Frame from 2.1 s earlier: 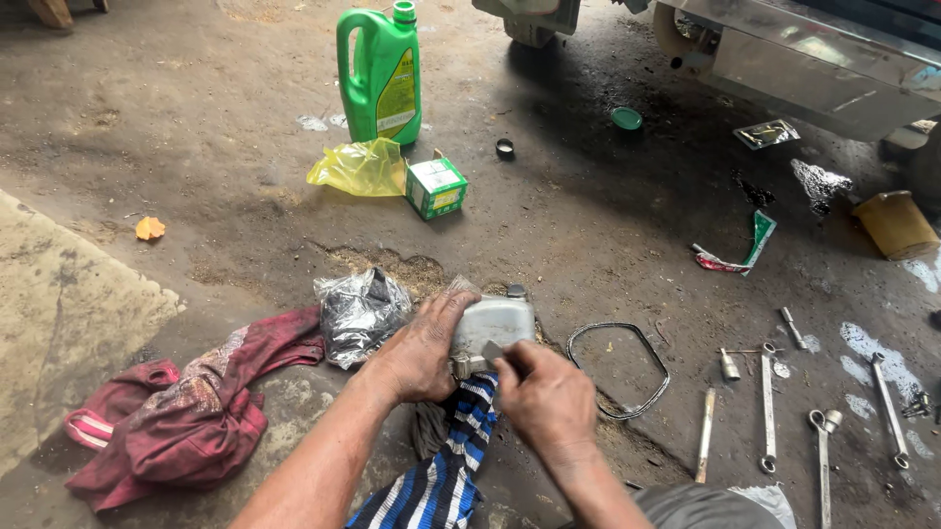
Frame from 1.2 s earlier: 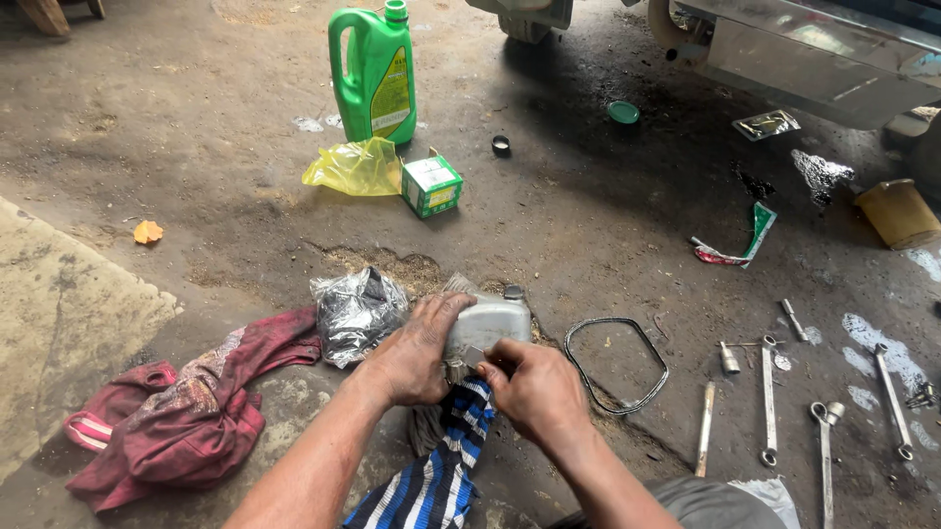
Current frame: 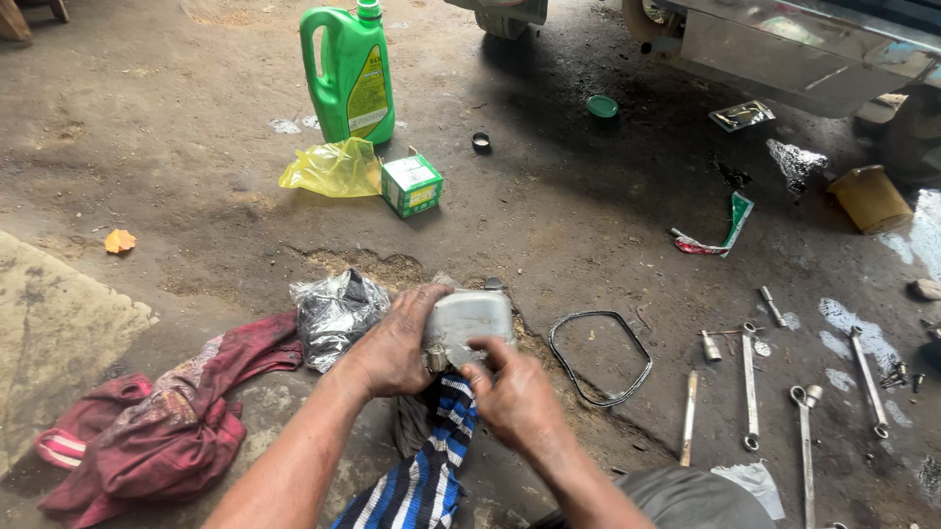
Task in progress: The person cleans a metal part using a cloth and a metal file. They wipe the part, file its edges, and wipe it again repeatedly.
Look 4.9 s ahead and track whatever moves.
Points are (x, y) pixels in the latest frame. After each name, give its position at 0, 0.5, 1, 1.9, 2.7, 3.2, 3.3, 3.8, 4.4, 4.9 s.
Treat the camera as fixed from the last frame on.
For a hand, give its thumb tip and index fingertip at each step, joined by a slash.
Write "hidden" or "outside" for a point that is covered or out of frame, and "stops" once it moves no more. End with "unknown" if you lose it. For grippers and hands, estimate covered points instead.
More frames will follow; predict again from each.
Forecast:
silver metal cover: (469, 326) (472, 319) (469, 315) (473, 311) (470, 321) (470, 315) (478, 310) (475, 322) (471, 308) (456, 308)
flat metal file: (463, 349) (459, 339) (460, 355) hidden (478, 381) (547, 314) (549, 314) (561, 313) (539, 315) (522, 316)
blue, black and white striped cloth: (423, 470) (423, 470) (423, 470) (423, 470) (423, 470) (485, 359) (467, 307) (507, 365) (518, 312) (496, 331)
left hand: (432, 365)/(448, 285) (451, 353)/(449, 279) (441, 353)/(438, 276) (434, 353)/(450, 279) (441, 355)/(446, 280) (438, 360)/(453, 282) (449, 351)/(446, 272) (433, 350)/(446, 278) (441, 345)/(444, 274) (428, 353)/(455, 294)
right hand: (468, 371)/(472, 357) (459, 360)/(458, 357) (464, 357)/(465, 351) (462, 348)/(468, 346) (436, 420)/(486, 373) (515, 314)/(517, 303) (471, 341)/(451, 287) (537, 331)/(541, 328) (554, 286)/(560, 289) (492, 327)/(509, 316)

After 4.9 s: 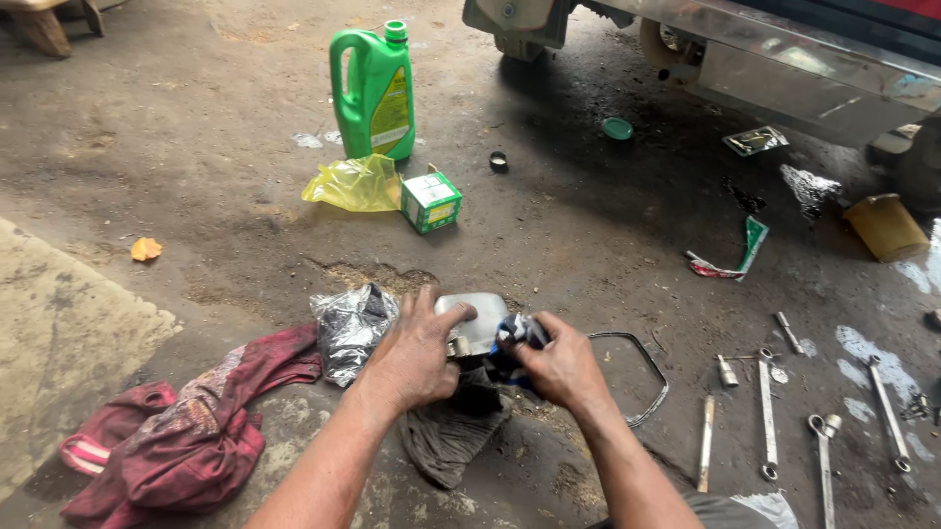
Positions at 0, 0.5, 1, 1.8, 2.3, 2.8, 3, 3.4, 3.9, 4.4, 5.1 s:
silver metal cover: (472, 325) (470, 323) (478, 343) (446, 339) (451, 345) (448, 343) (446, 346) stops
flat metal file: (535, 334) (531, 377) (533, 345) (500, 367) (533, 381) (560, 397) (538, 379) (548, 373) (547, 378) (530, 384) (544, 382)
blue, black and white striped cloth: (515, 350) (508, 466) stops
left hand: (443, 369)/(471, 311) (434, 368)/(463, 321) (460, 341)/(497, 324) (474, 359)/(461, 337) (473, 368)/(465, 339) (465, 353)/(459, 332) (466, 358)/(457, 335) (470, 366)/(464, 342) (471, 367)/(462, 342) (467, 365)/(460, 340) (463, 363)/(461, 340)
right hand: (506, 344)/(522, 333) (513, 409)/(539, 356) (508, 351)/(512, 352) (515, 367)/(499, 361) (514, 380)/(493, 377) (520, 407)/(501, 411) (514, 371)/(517, 362) (496, 377)/(491, 380) (500, 378)/(493, 383) (494, 375)/(493, 385) (492, 374)/(492, 377)

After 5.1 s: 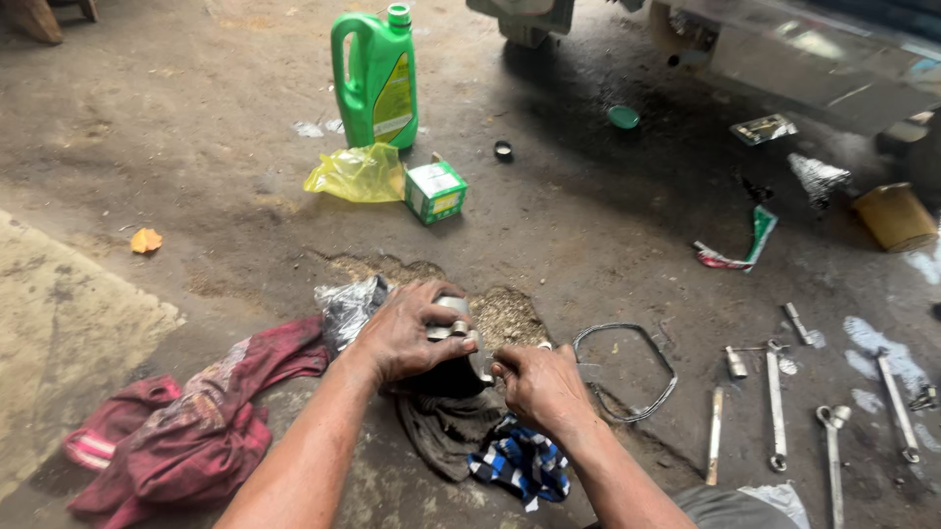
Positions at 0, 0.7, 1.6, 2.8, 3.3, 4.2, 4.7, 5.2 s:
silver metal cover: (453, 338) (461, 351) (468, 333) (449, 350) (426, 354) (424, 358) stops
flat metal file: (551, 370) (482, 385) hidden hidden (499, 322) (525, 349) (540, 365) (533, 377)
left hand: (470, 350)/(468, 327) (475, 377)/(471, 354) (465, 363)/(489, 313) (428, 331)/(399, 307) (411, 306)/(429, 330) (404, 304)/(415, 338) (411, 309)/(430, 321) (411, 308)/(423, 342)
right hand: (499, 362)/(499, 364) (483, 376)/(485, 381) (504, 323)/(488, 346) (495, 318)/(503, 306) (439, 337)/(441, 312) (441, 330)/(443, 323) stops

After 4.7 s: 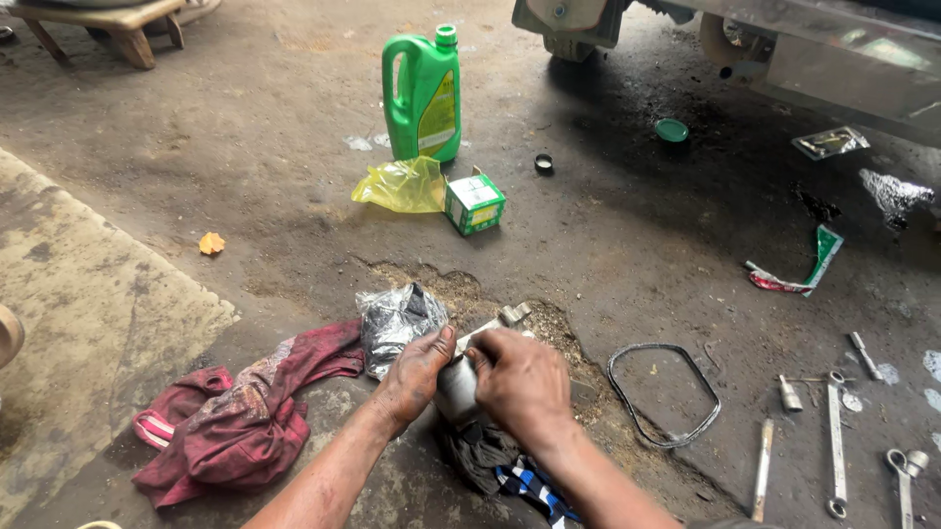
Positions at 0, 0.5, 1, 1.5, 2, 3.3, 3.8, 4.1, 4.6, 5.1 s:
flat metal file: (576, 391) (570, 403) (550, 385) (545, 349) (519, 345) (481, 292) (464, 291) (475, 286) (505, 280) (488, 281)
left hand: (450, 329)/(468, 341) (450, 328)/(460, 361) (432, 318)/(457, 342) (440, 315)/(465, 339) (444, 320)/(464, 345) (436, 316)/(453, 349) (435, 318)/(461, 335) (435, 316)/(464, 333) (440, 307)/(462, 334) (445, 308)/(464, 338)
right hand: (471, 353)/(475, 352) (471, 353)/(478, 350) (531, 338)/(512, 308) (496, 346)/(480, 332) (480, 345)/(473, 328) (466, 334)/(467, 324) (460, 333)/(462, 320) (461, 329)/(463, 320) (485, 317)/(486, 313) (471, 327)/(474, 313)

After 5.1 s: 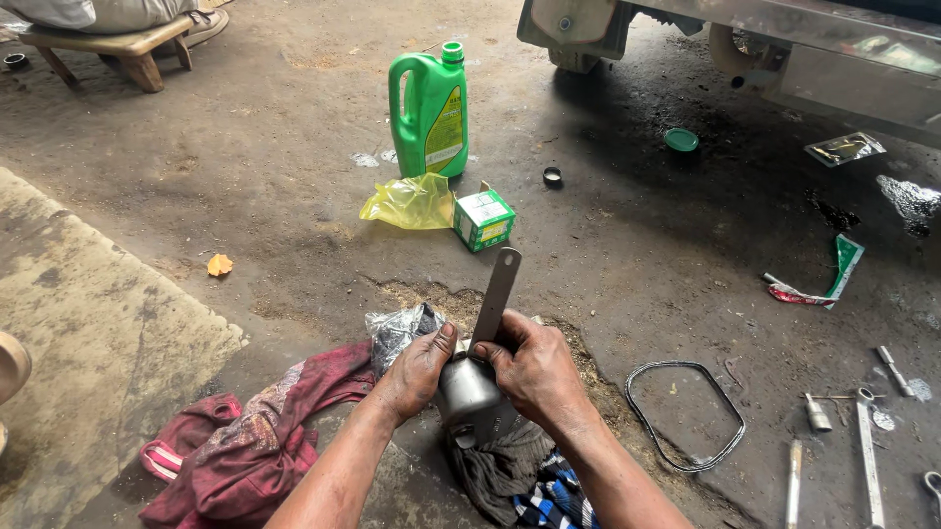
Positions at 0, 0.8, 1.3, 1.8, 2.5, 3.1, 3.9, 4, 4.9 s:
silver metal cover: (470, 394) (474, 388) (478, 396) (514, 407) (499, 389) (474, 425) (480, 426) stops
flat metal file: (496, 298) (528, 300) (497, 308) (592, 309) (594, 319) (590, 317) (533, 327) (547, 321) (573, 306)
left hand: (451, 325)/(471, 355) (441, 321)/(468, 348) (466, 319)/(474, 359) (501, 354)/(493, 393) (510, 352)/(501, 344) (489, 367)/(480, 369) (485, 348)/(473, 367) (493, 347)/(481, 354) (499, 346)/(488, 356)
right hand: (479, 346)/(481, 332) (491, 331)/(495, 327) (480, 354)/(474, 346) (567, 317)/(561, 322) (576, 319)/(566, 331) (562, 330)/(565, 342) (512, 353)/(520, 371) (513, 345)/(522, 359) (533, 337)/(544, 351)

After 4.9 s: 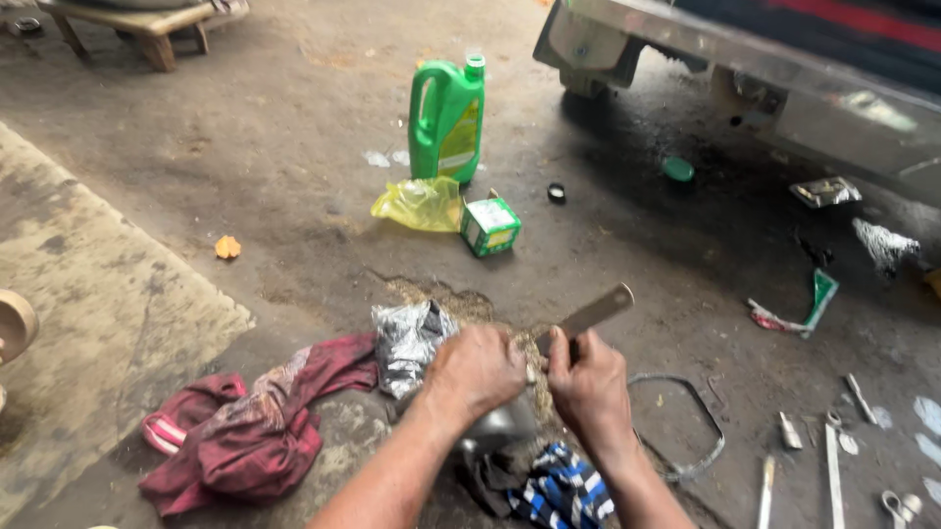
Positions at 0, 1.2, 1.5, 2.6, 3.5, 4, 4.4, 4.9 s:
silver metal cover: (497, 422) (499, 382) (488, 359) (501, 347) (483, 300) (487, 325) (499, 337) (501, 349)
flat metal file: (588, 316) (610, 285) (500, 346) (515, 338) (524, 314) (513, 327) (516, 322) (527, 299)
left hand: (517, 348)/(504, 356) (453, 308)/(500, 332) (445, 310)/(495, 321) (459, 289)/(502, 303) (480, 316)/(507, 320) (469, 312)/(501, 316) (477, 290)/(514, 297) (482, 288)/(523, 308)
right hand: (548, 342)/(557, 356) (574, 313)/(570, 303) (500, 394)/(498, 333) (519, 370)/(536, 313) (508, 360)/(529, 314) (503, 372)/(523, 318) (511, 367)/(530, 315) (531, 337)/(549, 289)

